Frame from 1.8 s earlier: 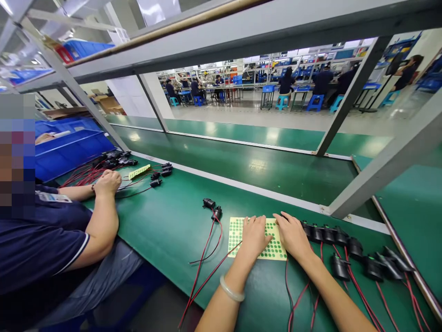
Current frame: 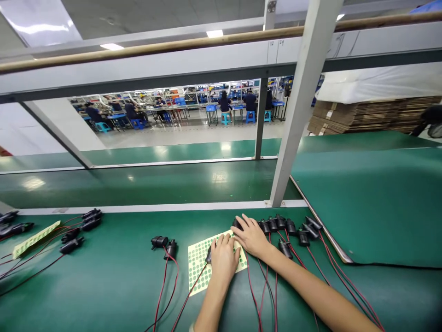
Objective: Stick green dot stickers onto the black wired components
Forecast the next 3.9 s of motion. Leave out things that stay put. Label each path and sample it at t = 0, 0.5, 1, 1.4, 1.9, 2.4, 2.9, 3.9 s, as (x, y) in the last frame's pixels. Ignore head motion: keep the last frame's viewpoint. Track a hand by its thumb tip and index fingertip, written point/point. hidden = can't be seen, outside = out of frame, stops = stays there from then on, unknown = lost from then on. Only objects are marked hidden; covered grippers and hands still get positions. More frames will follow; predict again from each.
left hand: (236, 247)/(236, 239) (236, 247)/(236, 241) (253, 264)/(247, 252) (259, 271)/(247, 246) (260, 272)/(249, 247) (222, 237)/(227, 228) (225, 239)/(229, 243) (224, 238)/(228, 244)
right hand: (235, 236)/(233, 229) (250, 230)/(245, 226) (234, 234)/(232, 233) (234, 237)/(230, 230) (233, 237)/(229, 236) (233, 235)/(230, 235) (231, 238)/(228, 239) (229, 240)/(229, 243)

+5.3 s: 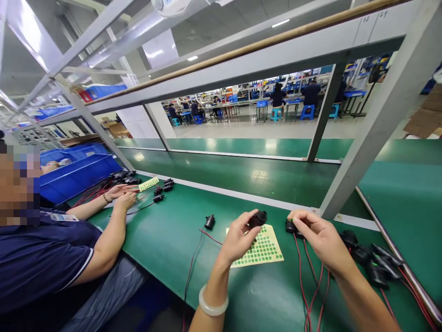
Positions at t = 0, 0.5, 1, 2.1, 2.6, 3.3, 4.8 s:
black component with red and black wires: (258, 219) (275, 236) (271, 236) (268, 231) (269, 235) (270, 234) (265, 231)
green dot sticker: hidden (285, 235) (282, 233) (281, 226) (275, 235) (274, 234) (267, 228)
left hand: (261, 227)/(261, 212) (275, 244)/(277, 229) (270, 245)/(266, 230) (275, 237)/(272, 224) (278, 243)/(271, 226) (279, 242)/(272, 227) (273, 237)/(266, 223)
right hand: (294, 219)/(291, 222) (290, 233)/(290, 241) (286, 232)/(286, 239) (284, 226)/(284, 230) (279, 233)/(278, 239) (279, 233)/(277, 237) (278, 236)/(268, 229)

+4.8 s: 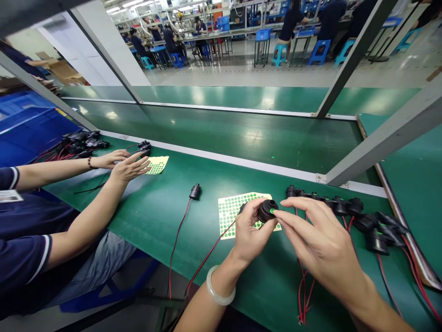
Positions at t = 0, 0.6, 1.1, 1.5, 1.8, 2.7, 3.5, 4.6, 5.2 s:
black component with red and black wires: (267, 210) (263, 210) (262, 207) (262, 207) (262, 206) (258, 203) (263, 207) (265, 210) (265, 210)
green dot sticker: (272, 211) (268, 208) (265, 206) (264, 204) (264, 202) hidden hidden (268, 211) (267, 211)
left hand: (276, 218)/(268, 200) (269, 216)/(264, 199) (275, 213)/(265, 199) (273, 215)/(266, 201) (273, 212)/(264, 199) (270, 207)/(262, 197) (275, 214)/(267, 200) (275, 218)/(268, 201) (272, 217)/(266, 200)
right hand: (287, 221)/(273, 213) (282, 225)/(268, 213) (292, 217)/(280, 208) (280, 218)/(268, 208) (281, 213)/(274, 207) (281, 217)/(261, 200) (286, 212)/(268, 207) (281, 210)/(278, 201) (271, 216)/(261, 199)

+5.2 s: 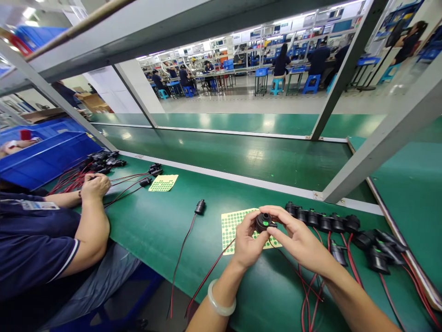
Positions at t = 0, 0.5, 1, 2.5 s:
right hand: (269, 227)/(259, 211) (273, 227)/(268, 226) (273, 224)/(268, 225) (267, 224)/(259, 214)

